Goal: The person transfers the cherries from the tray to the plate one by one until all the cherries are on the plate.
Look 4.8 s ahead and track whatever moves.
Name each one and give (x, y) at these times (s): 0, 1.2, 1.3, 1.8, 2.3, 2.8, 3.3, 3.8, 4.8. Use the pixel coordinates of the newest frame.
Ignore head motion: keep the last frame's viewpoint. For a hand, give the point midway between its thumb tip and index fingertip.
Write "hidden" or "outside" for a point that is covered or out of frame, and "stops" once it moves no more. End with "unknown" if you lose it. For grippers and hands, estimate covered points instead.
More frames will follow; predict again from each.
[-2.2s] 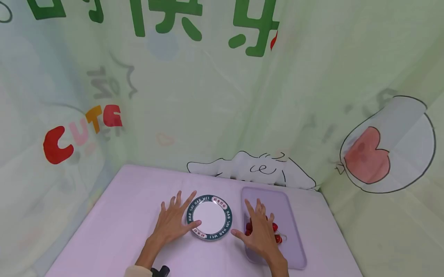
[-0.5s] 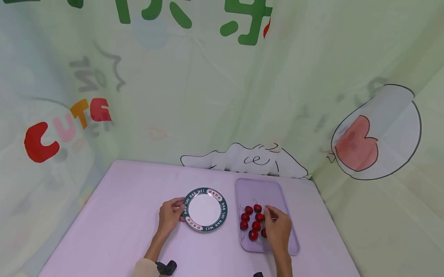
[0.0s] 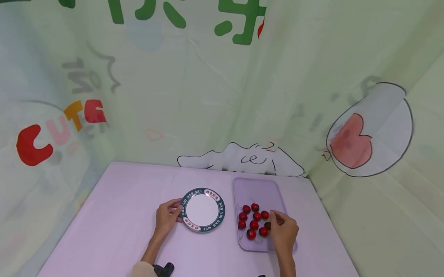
right hand: (282, 211) (292, 218) (291, 218) (284, 217) (281, 217) stops

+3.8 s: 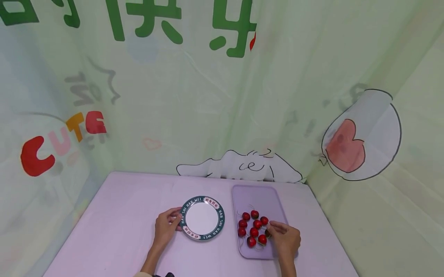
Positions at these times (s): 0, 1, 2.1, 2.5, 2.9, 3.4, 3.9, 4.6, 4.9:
stem-joined pair of red cherries: (260, 232) (260, 231) (261, 226) (260, 225) (256, 225) (250, 223) (246, 224) (244, 225) (241, 225)
right hand: (280, 223) (279, 224) (281, 221) (280, 220) (276, 219) (270, 218) (268, 218) (265, 219) (262, 219)

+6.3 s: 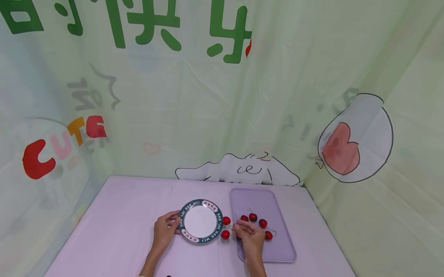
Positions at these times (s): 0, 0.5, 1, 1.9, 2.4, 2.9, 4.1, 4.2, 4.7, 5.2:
stem-joined pair of red cherries: (225, 228) (220, 228) (215, 228) (208, 230) stops
right hand: (247, 221) (240, 221) (234, 222) (228, 224) (225, 225) (222, 228) (224, 229) (225, 228) (235, 222) (243, 220)

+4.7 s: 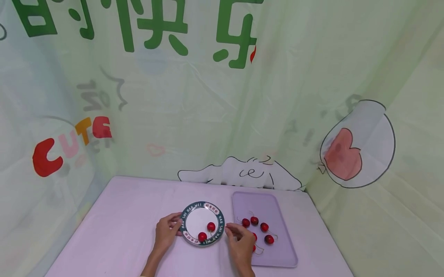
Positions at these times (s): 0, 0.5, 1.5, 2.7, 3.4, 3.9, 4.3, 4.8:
right hand: (237, 225) (245, 223) (260, 219) (276, 221) (287, 223) (290, 227) (288, 230) (289, 233)

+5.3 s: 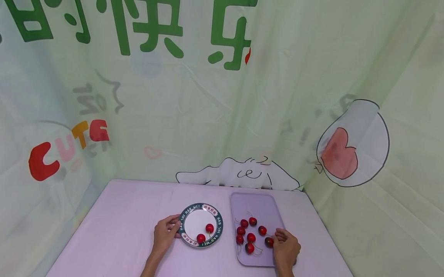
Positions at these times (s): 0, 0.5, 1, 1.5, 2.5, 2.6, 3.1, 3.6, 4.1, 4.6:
stem-joined pair of red cherries: (266, 236) (264, 236) (261, 236) (257, 237) (258, 236) (259, 235) (259, 234) (258, 233) (256, 232) (252, 228)
right hand: (286, 233) (285, 233) (282, 232) (278, 232) (280, 232) (280, 231) (280, 230) (281, 230) (279, 228) (276, 226)

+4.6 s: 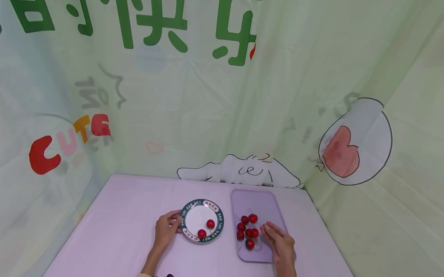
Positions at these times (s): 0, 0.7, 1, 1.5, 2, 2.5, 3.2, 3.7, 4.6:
stem-joined pair of red cherries: (254, 225) (248, 225) (246, 226) (245, 225) (239, 224) (233, 224) (227, 222) (222, 221) (218, 222)
right hand: (277, 224) (270, 222) (268, 221) (266, 221) (260, 219) (255, 218) (249, 218) (244, 216) (239, 218)

